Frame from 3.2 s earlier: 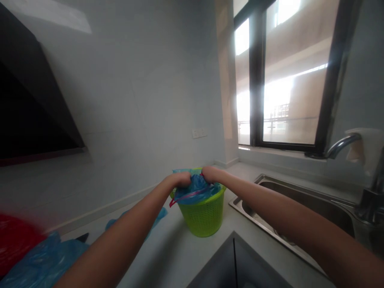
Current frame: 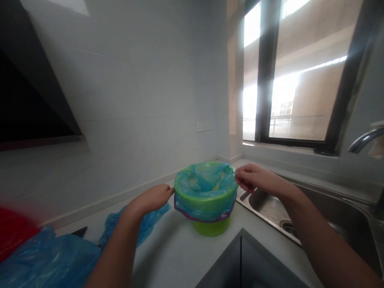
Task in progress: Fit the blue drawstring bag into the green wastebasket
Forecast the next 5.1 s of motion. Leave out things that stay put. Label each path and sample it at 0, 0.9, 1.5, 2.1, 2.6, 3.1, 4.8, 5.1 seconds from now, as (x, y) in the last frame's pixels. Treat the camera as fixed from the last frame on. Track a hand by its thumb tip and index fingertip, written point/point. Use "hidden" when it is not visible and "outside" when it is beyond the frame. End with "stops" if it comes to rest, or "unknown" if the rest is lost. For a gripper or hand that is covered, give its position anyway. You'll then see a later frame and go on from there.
blue drawstring bag: (205, 188) (201, 184) (201, 185) (201, 188) (201, 183) (202, 182) (207, 180) (206, 180)
green plastic wastebasket: (209, 214) (209, 214) (209, 214) (209, 214) (205, 212) (206, 213) (212, 206) (210, 210)
left hand: (178, 191)/(173, 200) (176, 176)/(173, 179) (175, 182)/(172, 179) (183, 183)/(182, 184) (176, 176)/(175, 176) (179, 178)/(177, 169) (184, 182)/(176, 198) (179, 176)/(174, 189)
right hand: (235, 180)/(240, 188) (229, 168)/(233, 172) (227, 169)/(224, 161) (234, 198)/(241, 204) (231, 177)/(236, 183) (230, 173)/(234, 172) (231, 171)/(235, 175) (231, 171)/(234, 172)

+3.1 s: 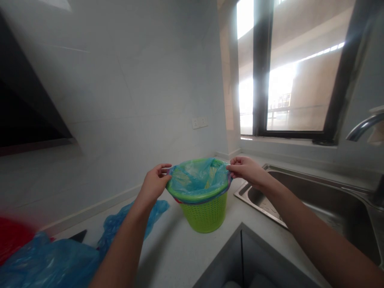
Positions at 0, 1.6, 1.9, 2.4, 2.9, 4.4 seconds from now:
green plastic wastebasket: (203, 210) (209, 203) (208, 207) stops
left hand: (174, 176)/(173, 167) (180, 180)/(172, 197) (175, 174)/(170, 188) (174, 170)/(165, 181) (173, 168)/(172, 169) (171, 168)/(172, 170)
right hand: (227, 169)/(231, 167) (228, 166)/(232, 170) (228, 166)/(231, 167) (236, 160)/(234, 160) (237, 168)/(236, 167) (235, 154)/(236, 149)

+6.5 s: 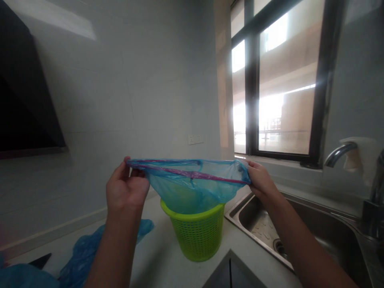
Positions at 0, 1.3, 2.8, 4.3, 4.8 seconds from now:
blue drawstring bag: (192, 182) (195, 185) (199, 197) (194, 198) (193, 189)
left hand: (129, 163)/(125, 160) (150, 162)/(144, 152) (200, 168)/(200, 171) (194, 172)/(194, 175) (159, 167)/(156, 164)
right hand: (236, 165)/(238, 165) (244, 166)/(245, 159) (197, 169)/(191, 170) (199, 176)/(192, 178) (212, 171)/(216, 182)

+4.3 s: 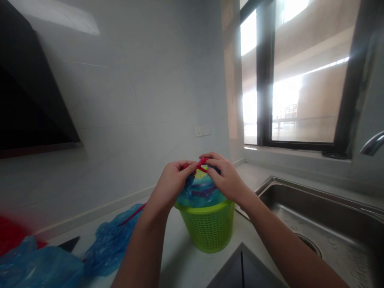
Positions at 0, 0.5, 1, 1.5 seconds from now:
blue drawstring bag: (203, 190) (201, 181) (204, 188) (212, 192)
left hand: (201, 163)/(202, 167) (165, 158)/(162, 156) (171, 155)/(166, 156) (216, 173)/(209, 159)
right hand: (207, 167)/(199, 169) (221, 162)/(226, 173) (220, 159)/(220, 162) (209, 168)/(215, 173)

